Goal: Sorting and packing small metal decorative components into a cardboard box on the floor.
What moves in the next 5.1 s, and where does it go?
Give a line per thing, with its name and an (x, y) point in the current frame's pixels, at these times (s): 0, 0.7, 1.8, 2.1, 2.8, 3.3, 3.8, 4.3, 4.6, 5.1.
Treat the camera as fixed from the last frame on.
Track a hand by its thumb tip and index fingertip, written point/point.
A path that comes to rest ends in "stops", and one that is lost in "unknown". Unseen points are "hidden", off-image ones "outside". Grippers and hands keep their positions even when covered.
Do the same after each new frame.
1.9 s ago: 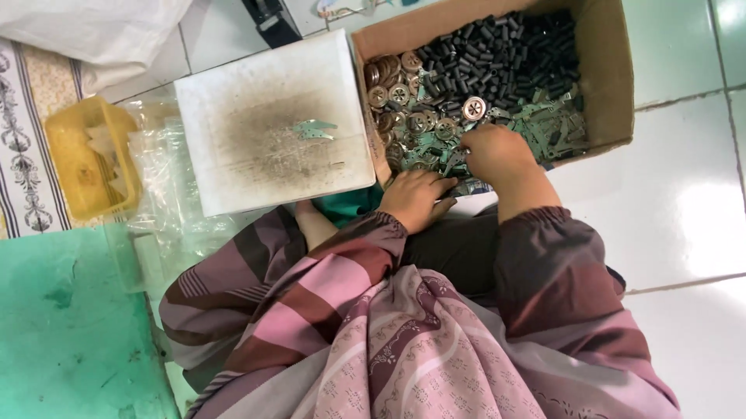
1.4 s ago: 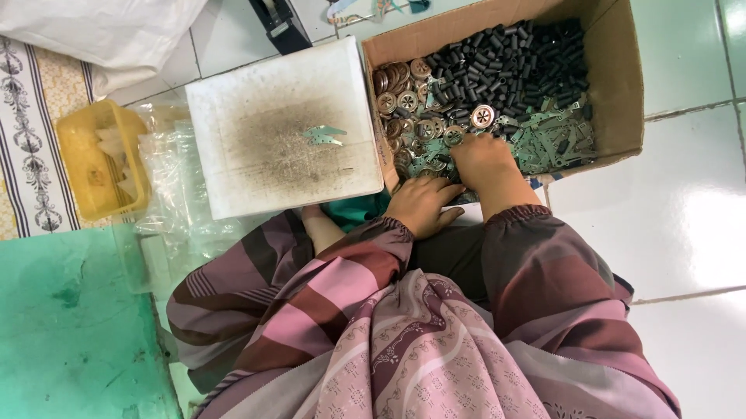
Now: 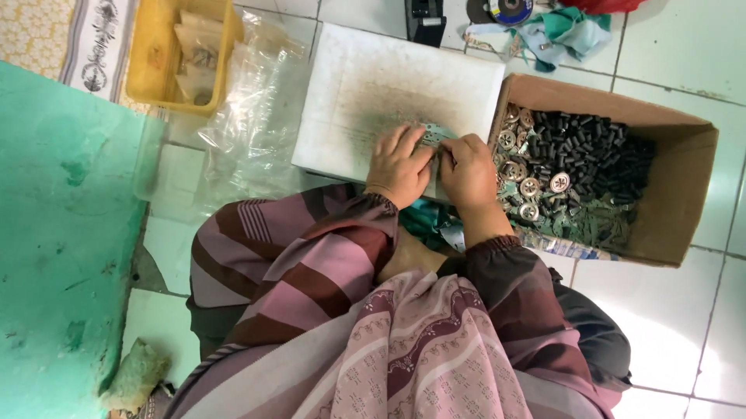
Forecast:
flat tapered metal plate: hidden hidden hidden hidden (578, 205) (519, 184) (427, 155) (437, 156) (443, 156) (443, 156)
left hand: (428, 158)/(429, 153) (542, 246)/(554, 228) (532, 249)/(556, 232) (529, 249)/(553, 233) (544, 254)/(558, 223) (476, 212)/(493, 198) (426, 186)/(428, 160) (485, 212)/(492, 189) (551, 239)/(556, 223) (567, 203)/(567, 200)
right hand: (446, 152)/(445, 142) (606, 224)/(606, 212) (609, 223)/(601, 218) (576, 221)/(582, 214) (587, 213)/(587, 211) (528, 194)/(526, 183) (441, 160)/(440, 152) (531, 202)/(530, 183) (609, 232)/(610, 220) (575, 208)/(577, 195)

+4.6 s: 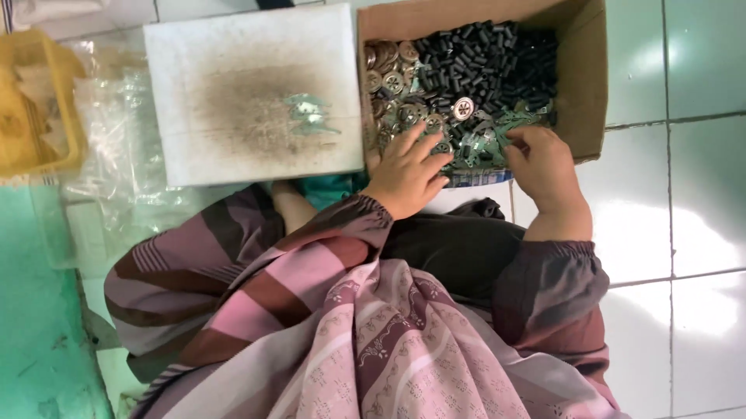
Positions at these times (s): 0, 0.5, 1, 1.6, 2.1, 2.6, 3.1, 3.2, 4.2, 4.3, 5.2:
flat tapered metal plate: hidden hidden (463, 131) (372, 147) (325, 141) (326, 140) (332, 142) (331, 141) (320, 135) stops
left hand: (446, 176)/(448, 157) (475, 129)/(474, 126) (453, 122)/(454, 125) (351, 155)/(358, 152) (293, 148)/(296, 149) (300, 138)/(299, 139) (312, 148)/(310, 137) (344, 158)/(345, 149) (460, 184)/(468, 167) (460, 187)/(467, 167) (423, 148)/(424, 133)
right hand: (511, 147)/(508, 134) (487, 130)/(487, 116) (481, 128)/(476, 131) (386, 156)/(375, 148) (329, 145)/(326, 145) (322, 144)/(324, 137) (341, 150)/(339, 139) (366, 156)/(365, 145) (483, 122)/(485, 110) (483, 122)/(487, 111) (439, 139)/(439, 127)

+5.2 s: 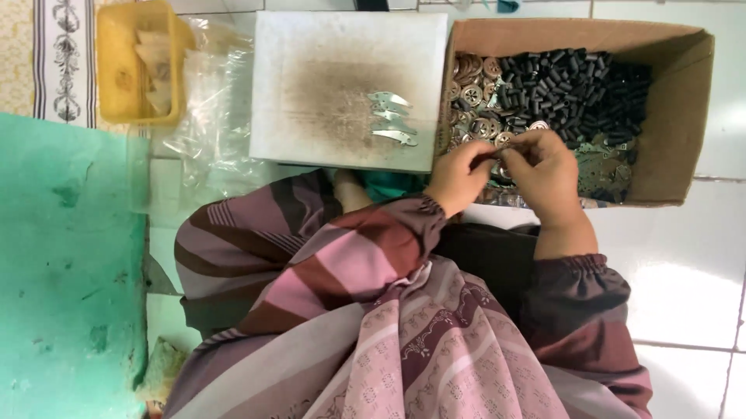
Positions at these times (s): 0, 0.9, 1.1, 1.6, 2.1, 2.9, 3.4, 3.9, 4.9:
flat tapered metal plate: (499, 150) (386, 134) stops
left hand: (493, 161)/(497, 147) (364, 171)/(364, 148) (374, 176)/(372, 152) (483, 210)/(492, 190) (542, 205)/(544, 189) (536, 210)/(538, 192) (535, 213)/(535, 193) (535, 211)/(537, 189) (507, 187)/(509, 171)
right hand: (515, 154)/(518, 142) (396, 138)/(401, 128) (417, 167)/(421, 154) (584, 183)/(590, 169) (560, 182)/(564, 169) (581, 165)/(594, 150) (558, 173)/(572, 156) (545, 181)/(568, 158) (581, 172)/(579, 164)

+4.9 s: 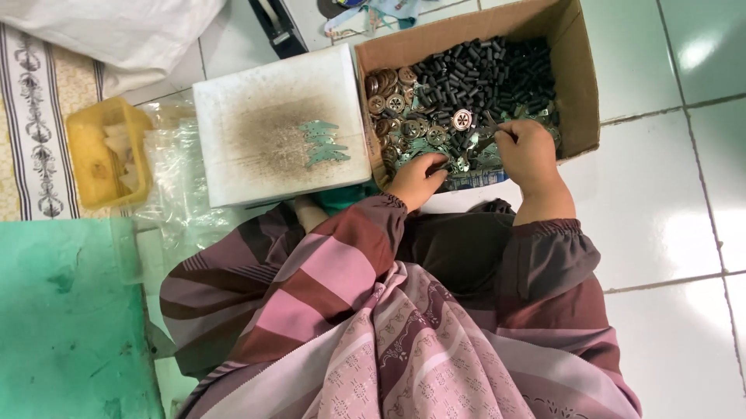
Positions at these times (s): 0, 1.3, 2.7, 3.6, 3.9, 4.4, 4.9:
flat tapered metal plate: (490, 130) (312, 135) (311, 136) (311, 136) hidden hidden hidden
left hand: (445, 169)/(445, 155) (284, 155)/(282, 141) (435, 171)/(432, 160) (314, 177)/(308, 155) (294, 185)/(282, 161) (417, 200)/(416, 175) (442, 182)/(442, 165)
right hand: (502, 136)/(500, 131) (327, 134)/(324, 132) (446, 140)/(449, 134) (336, 144)/(323, 137) (317, 146)/(310, 139) (460, 166)/(458, 154) (470, 142)/(473, 132)

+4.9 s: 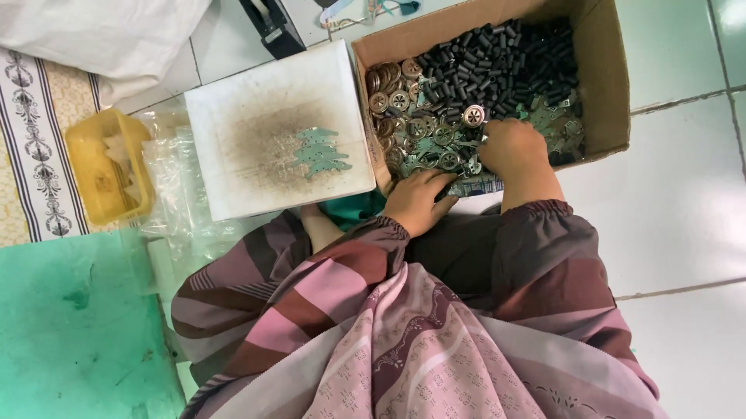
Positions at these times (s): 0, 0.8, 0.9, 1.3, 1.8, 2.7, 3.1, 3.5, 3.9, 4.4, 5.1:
flat tapered metal plate: hidden (411, 138) (396, 147) (297, 169) (306, 166) hidden hidden hidden hidden hidden hidden
left hand: (455, 194)/(455, 174) (414, 181)/(412, 153) (382, 190)/(379, 163) (304, 193)/(292, 172) (363, 209)/(356, 186) (494, 190)/(489, 167) (492, 194)/(483, 167) (494, 194)/(480, 167) (493, 197)/(477, 170) (492, 196)/(477, 168) (481, 174)/(481, 165)
right hand: (486, 146)/(490, 134) (435, 137)/(426, 130) (413, 149)/(404, 140) (315, 168)/(307, 166) (407, 186)/(401, 177) (487, 165)/(504, 130) (512, 139)/(521, 118) (507, 154)/(511, 150) (511, 148)/(518, 153) (509, 148)/(514, 154) (498, 151)/(505, 153)

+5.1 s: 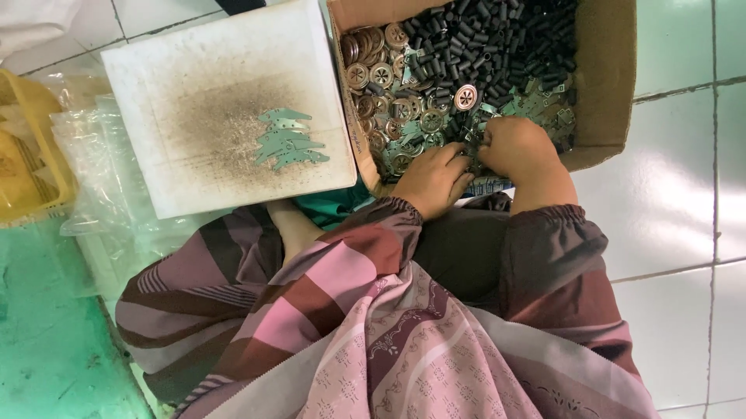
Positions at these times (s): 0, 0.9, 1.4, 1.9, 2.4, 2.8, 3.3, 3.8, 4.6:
flat tapered metal plate: hidden hidden (422, 185) (250, 191) (228, 158) (253, 160) (297, 187) (266, 176) (278, 164)
flat tapered metal plate: hidden (460, 129) (441, 144) (353, 189) (254, 137) (229, 153) hidden hidden hidden
left hand: (470, 173)/(469, 161) (448, 157)/(443, 161) (403, 195)/(404, 191) (233, 207)/(232, 202) (207, 174)/(201, 169) (220, 174)/(224, 173) (264, 200)/(268, 183) (243, 197)/(246, 186) (396, 228)/(399, 220)
right hand: (488, 147)/(494, 148) (467, 142)/(473, 140) (443, 159)/(440, 138) (359, 195)/(358, 176) (264, 138)/(266, 126) (254, 161)/(238, 161) (305, 197)/(296, 198) (301, 159)/(292, 158) (485, 154)/(490, 146)

